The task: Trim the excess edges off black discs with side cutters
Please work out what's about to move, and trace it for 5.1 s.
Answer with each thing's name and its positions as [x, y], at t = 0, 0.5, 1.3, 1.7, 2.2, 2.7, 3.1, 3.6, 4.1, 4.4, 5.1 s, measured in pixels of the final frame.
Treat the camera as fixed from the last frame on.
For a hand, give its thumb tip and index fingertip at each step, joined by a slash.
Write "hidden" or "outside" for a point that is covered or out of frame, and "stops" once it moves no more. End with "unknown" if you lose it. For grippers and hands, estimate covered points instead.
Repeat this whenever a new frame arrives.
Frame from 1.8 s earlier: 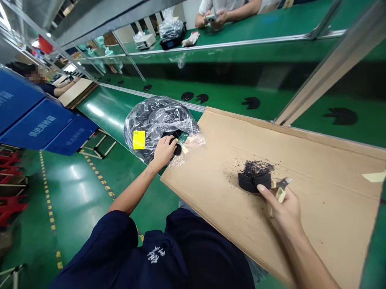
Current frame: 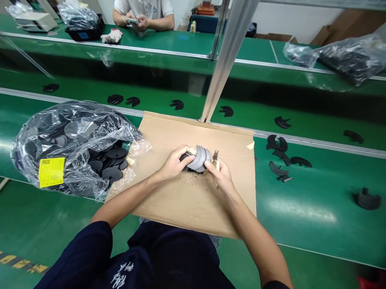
side cutters with cream handles: [216, 162] [223, 167] [212, 173] [211, 173] [210, 175] [214, 181] [212, 181] [220, 171] [208, 174] [207, 174] [214, 170]
black notched plastic piece: [203, 158] [210, 162] [202, 168] [201, 169] [200, 170] [199, 173] [196, 174] [192, 168] [192, 172] stops
black round disc: [189, 158] [188, 159] [192, 165] [191, 166] [195, 170] [192, 173] [189, 173] [187, 168] [187, 172] stops
left hand: [195, 156]/[194, 157] [192, 158]/[187, 149] [195, 164]/[192, 154] [195, 165]/[196, 159] [196, 172]/[201, 166] [197, 178]/[201, 166] [197, 177]/[199, 169] [196, 172]/[198, 164] [197, 177]/[197, 170] stops
right hand: [205, 161]/[202, 157] [208, 161]/[208, 156] [198, 168]/[199, 167] [197, 169]/[199, 169] [200, 171]/[200, 168] [203, 175]/[202, 174] [201, 175]/[200, 174] [211, 166]/[207, 163] [209, 171]/[200, 167] [207, 170]/[200, 167] [205, 170]/[205, 170]

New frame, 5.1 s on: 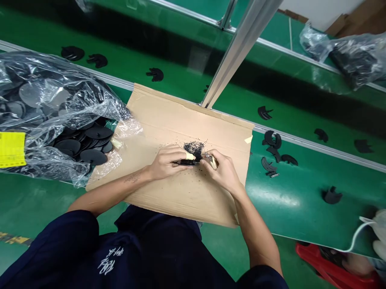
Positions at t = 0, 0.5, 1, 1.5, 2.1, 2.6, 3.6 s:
side cutters with cream handles: [212, 161] [196, 167] [210, 157] [204, 161] [202, 162] [202, 167] [200, 172]
black round disc: [185, 162] [188, 156] [188, 154] [187, 159] [187, 161] [188, 169] [186, 164]
left hand: [194, 168]/[194, 160] [189, 156]/[192, 152] [189, 155]/[195, 149] [188, 161]/[194, 153] [189, 162]/[195, 155] [190, 166]/[199, 163] [191, 159]/[193, 161]
right hand: [202, 160]/[202, 160] [200, 161]/[195, 163] [208, 158]/[204, 151] [205, 159]/[201, 153] [207, 159]/[201, 155] [205, 161]/[203, 164] [203, 163]/[194, 161]

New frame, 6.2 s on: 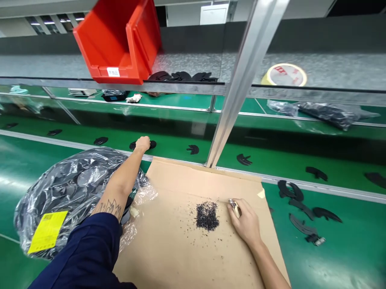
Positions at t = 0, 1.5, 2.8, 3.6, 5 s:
side cutters with cream handles: [235, 208] [213, 236] [223, 234] [219, 237] [217, 248]
black notched plastic piece: hidden [180, 191] [211, 230] [207, 229] [204, 238]
black round disc: hidden hidden [196, 223] [195, 225] [196, 238]
right hand: [229, 203]/[228, 203] [215, 223]/[205, 209] [210, 229]/[207, 226] [205, 230]/[207, 233] [205, 241]/[202, 239]

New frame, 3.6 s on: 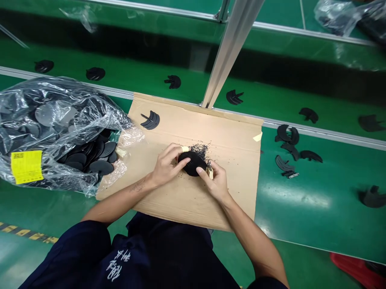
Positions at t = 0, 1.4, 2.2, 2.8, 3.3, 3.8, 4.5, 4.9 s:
side cutters with cream handles: [210, 172] [208, 180] [212, 171] [207, 172] [206, 174] [214, 173] [201, 184] [222, 171]
black notched plastic piece: [198, 165] [194, 174] [190, 168] [187, 171] [188, 175] [184, 168] [189, 169] [189, 168]
black round disc: [188, 162] [187, 172] [184, 168] [182, 171] [182, 174] [179, 168] [185, 167] [184, 168]
left hand: [190, 157]/[191, 150] [193, 177]/[198, 166] [191, 173]/[192, 164] [190, 175]/[191, 169] [188, 177]/[192, 172] [189, 172]/[190, 163] [187, 168]/[191, 163] [187, 169]/[189, 161]
right hand: [196, 166]/[200, 169] [196, 175]/[193, 173] [203, 168]/[200, 163] [202, 169]/[197, 163] [206, 170]/[200, 172] [200, 173]/[201, 166] [204, 174]/[196, 175] [207, 179]/[215, 161]

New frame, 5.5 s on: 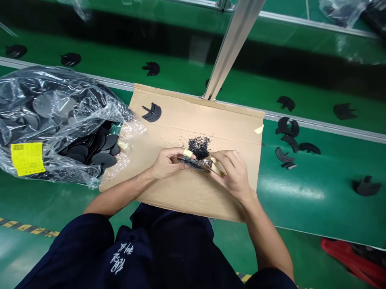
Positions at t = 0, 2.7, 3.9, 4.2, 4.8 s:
side cutters with cream handles: [212, 166] [224, 168] stops
black notched plastic piece: [194, 164] hidden [95, 63] stops
black round disc: [189, 162] hidden [95, 63] stops
black notched plastic piece: [151, 69] [151, 69] [165, 152] [171, 179] [190, 177]
left hand: [192, 168]/[194, 157] [141, 66]/[139, 59] [154, 154]/[158, 153] [158, 181]/[161, 180] [104, 160]/[112, 157]

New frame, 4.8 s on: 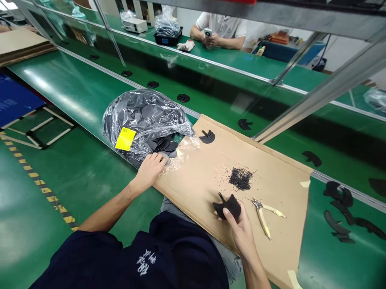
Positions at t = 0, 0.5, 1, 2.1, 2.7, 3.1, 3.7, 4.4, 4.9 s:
black notched plastic piece: [228, 208] [237, 193] [241, 191] [240, 197] [239, 199] [230, 193] [234, 199] [232, 196] [232, 188]
black round disc: [163, 159] [235, 185] [243, 184] [247, 192] [246, 195] [238, 189] [244, 195] [243, 193] [240, 186]
left hand: [160, 163]/[164, 162] [224, 181]/[222, 177] [235, 182]/[232, 181] [243, 200]/[247, 192] [240, 200]/[249, 195] [234, 195]/[235, 190] [239, 204]/[243, 198] [239, 202]/[241, 197] [237, 190]/[238, 186]
right hand: [225, 206]/[225, 197] [236, 195]/[232, 187] [239, 192]/[235, 189] [240, 198]/[237, 196] [242, 203]/[241, 194] [259, 220]/[263, 206] [249, 216]/[252, 196] [251, 210]/[249, 197] [254, 208]/[255, 197]

